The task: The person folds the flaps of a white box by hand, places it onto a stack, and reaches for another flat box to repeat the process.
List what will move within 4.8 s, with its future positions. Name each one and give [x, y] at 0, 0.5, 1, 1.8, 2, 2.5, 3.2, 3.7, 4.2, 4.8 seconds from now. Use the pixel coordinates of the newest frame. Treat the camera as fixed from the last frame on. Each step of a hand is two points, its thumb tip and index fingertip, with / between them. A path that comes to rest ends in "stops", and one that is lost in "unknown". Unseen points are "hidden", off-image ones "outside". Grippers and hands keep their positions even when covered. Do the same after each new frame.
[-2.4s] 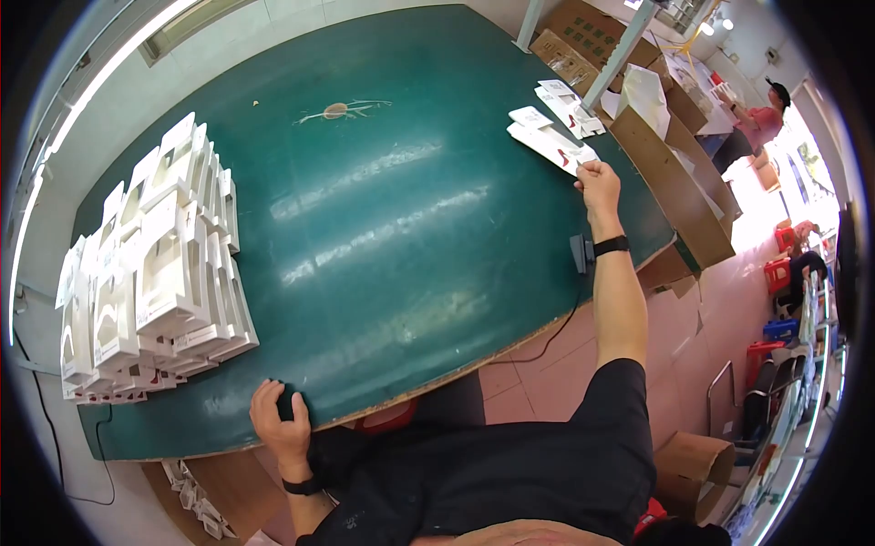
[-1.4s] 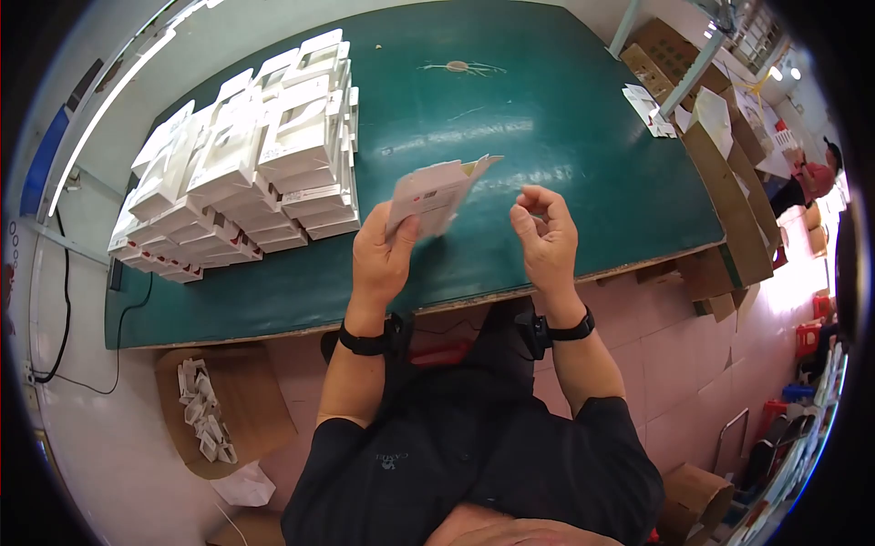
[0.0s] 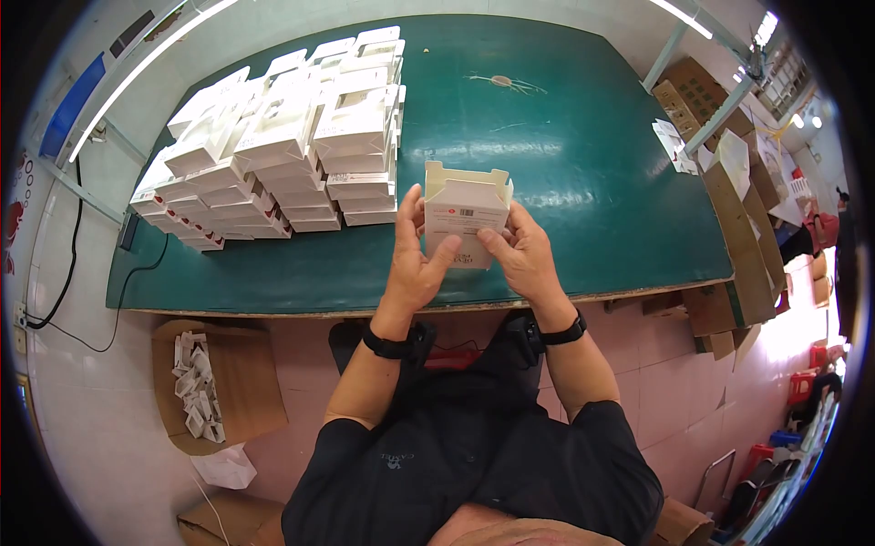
white cardboard window box: [465, 214] [460, 230] [467, 235] [468, 244] [469, 246] [468, 252] [467, 259] [468, 260] [468, 254] [465, 253]
left hand: [459, 240]/[416, 187] [444, 236]/[417, 183] [452, 249]/[421, 189] [454, 255]/[420, 209] [454, 255]/[420, 209] [450, 261]/[436, 207] [449, 266]/[461, 228] [451, 267]/[466, 235] [454, 260]/[440, 216] [446, 259]/[442, 236]
right hand: [479, 232]/[488, 192] [490, 230]/[506, 181] [490, 230]/[506, 199] [493, 237]/[512, 204] [494, 239]/[512, 204] [495, 237]/[508, 200] [491, 241]/[502, 202] [492, 247]/[493, 223] [495, 245]/[497, 228] [491, 247]/[498, 212]

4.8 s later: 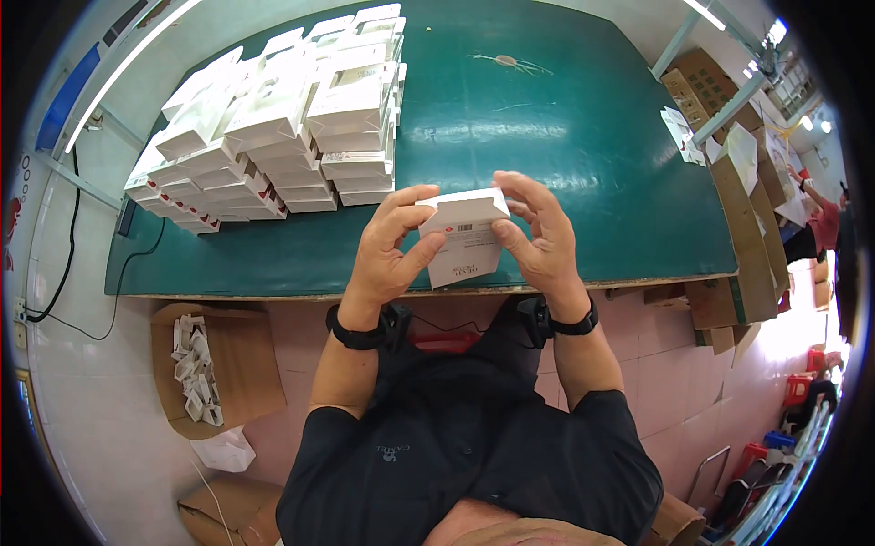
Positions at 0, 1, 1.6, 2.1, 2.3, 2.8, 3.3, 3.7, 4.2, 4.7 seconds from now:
white cardboard window box: [462, 236] [465, 241] [465, 242] [468, 229] [479, 228] [489, 202] [499, 142] [400, 63] [354, 70] [349, 77]
left hand: [442, 242]/[438, 217] [455, 249]/[448, 217] [458, 249]/[450, 218] [453, 245]/[437, 199] [463, 256]/[449, 210] [479, 264]/[493, 250] [428, 251]/[418, 224] [417, 256]/[411, 236] [417, 259]/[411, 241] [425, 261]/[420, 243]
right hand: [490, 230]/[498, 193] [486, 237]/[492, 212] [488, 235]/[496, 212] [495, 229]/[506, 189] [508, 241]/[520, 194] [534, 238]/[535, 203] [551, 186]/[541, 157] [441, 80]/[437, 84] [375, 72]/[380, 85] [530, 121]/[540, 121]

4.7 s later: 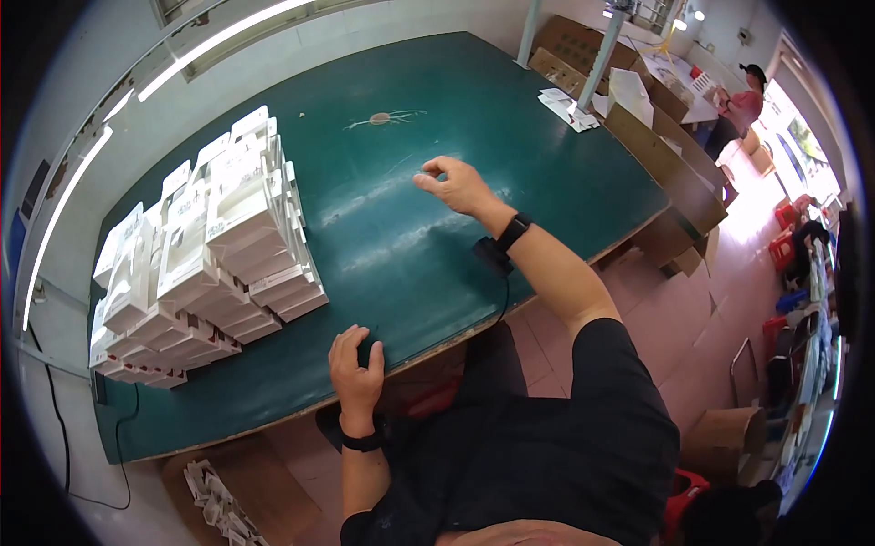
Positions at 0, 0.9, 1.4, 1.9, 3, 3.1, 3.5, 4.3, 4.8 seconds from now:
white cardboard window box: [567, 109] [567, 109] [564, 108] [564, 109] [501, 148] [475, 182] [428, 299] [375, 303] [375, 303]
right hand: [416, 178]/[426, 171] [584, 130]/[596, 130] [574, 117]/[595, 116] [571, 122]/[594, 115] [542, 157]/[534, 152] [522, 185]/[512, 179] [486, 271]/[465, 254] [396, 320]/[391, 265] [399, 313]/[388, 273]

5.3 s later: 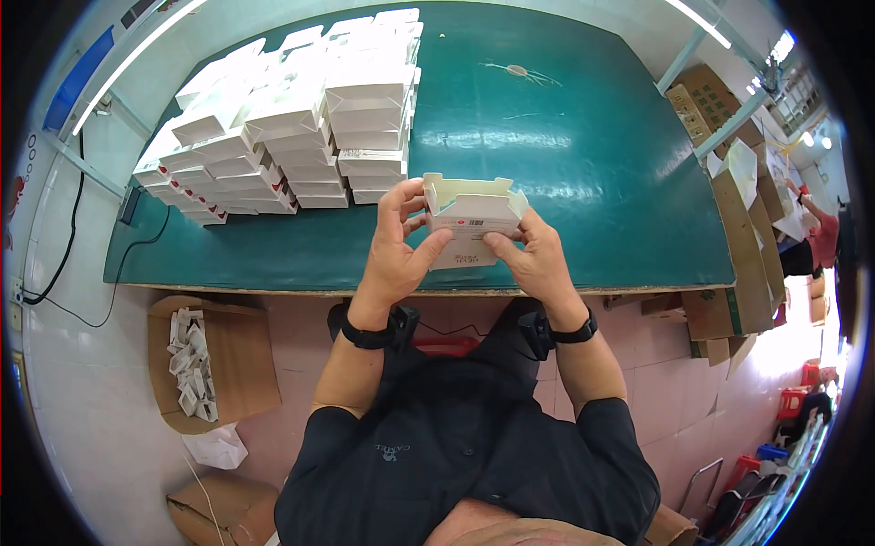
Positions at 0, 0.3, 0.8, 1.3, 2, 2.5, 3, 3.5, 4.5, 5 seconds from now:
white cardboard window box: [470, 221] [470, 226] [472, 231] [471, 236] stops
left hand: [450, 237]/[421, 182] [448, 245]/[428, 192] [453, 250]/[433, 201] [453, 251]/[428, 201] [440, 251]/[455, 217] [444, 255]/[464, 234] [446, 251]/[449, 226] [453, 245]/[449, 210] [453, 254]/[448, 229] [453, 256]/[440, 211]
right hand: [487, 236]/[493, 197] [491, 235]/[504, 188] [498, 226]/[513, 189] [503, 223]/[518, 191] [498, 228]/[505, 189] [485, 242]/[478, 211] [487, 243]/[486, 214] [482, 242]/[484, 201] [484, 248]/[491, 226] [489, 251]/[497, 202]

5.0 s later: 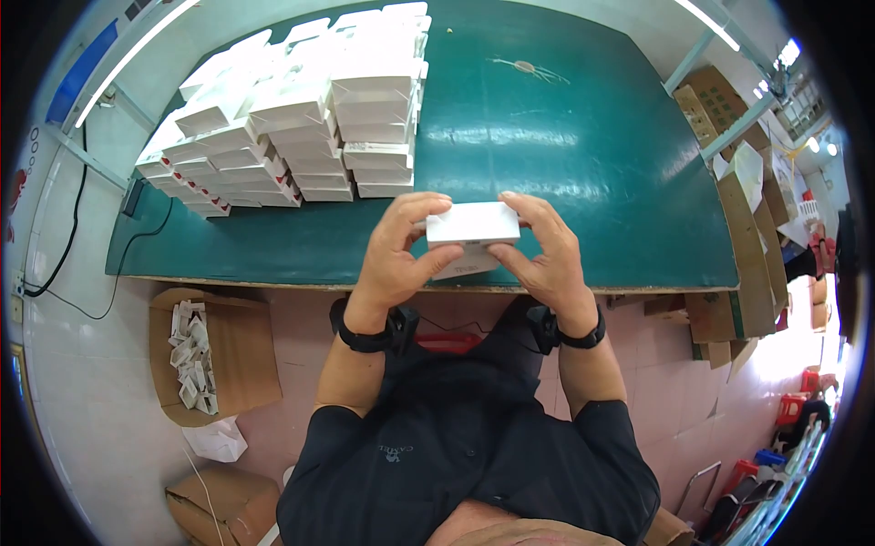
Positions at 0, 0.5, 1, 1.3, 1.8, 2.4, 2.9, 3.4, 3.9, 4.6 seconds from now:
white cardboard window box: [470, 233] [490, 235] [461, 49] [339, 44] [305, 61] [298, 63] stops
left hand: [459, 251]/[447, 205] [460, 259]/[456, 216] [384, 255]/[376, 236] [384, 258]/[376, 242] [383, 260]/[374, 245] [385, 260]/[378, 246] [394, 259]/[388, 247] [391, 250]/[388, 244] [393, 244]/[388, 241] [474, 257]/[467, 223]
right hand: [495, 247]/[505, 198] [520, 253]/[523, 209] [480, 97]/[492, 50] [337, 68]/[322, 30] [298, 86]/[284, 53] [383, 180]/[376, 153] [550, 252]/[561, 239] [560, 254]/[567, 248] [566, 254]/[570, 251] [578, 258]/[579, 251]

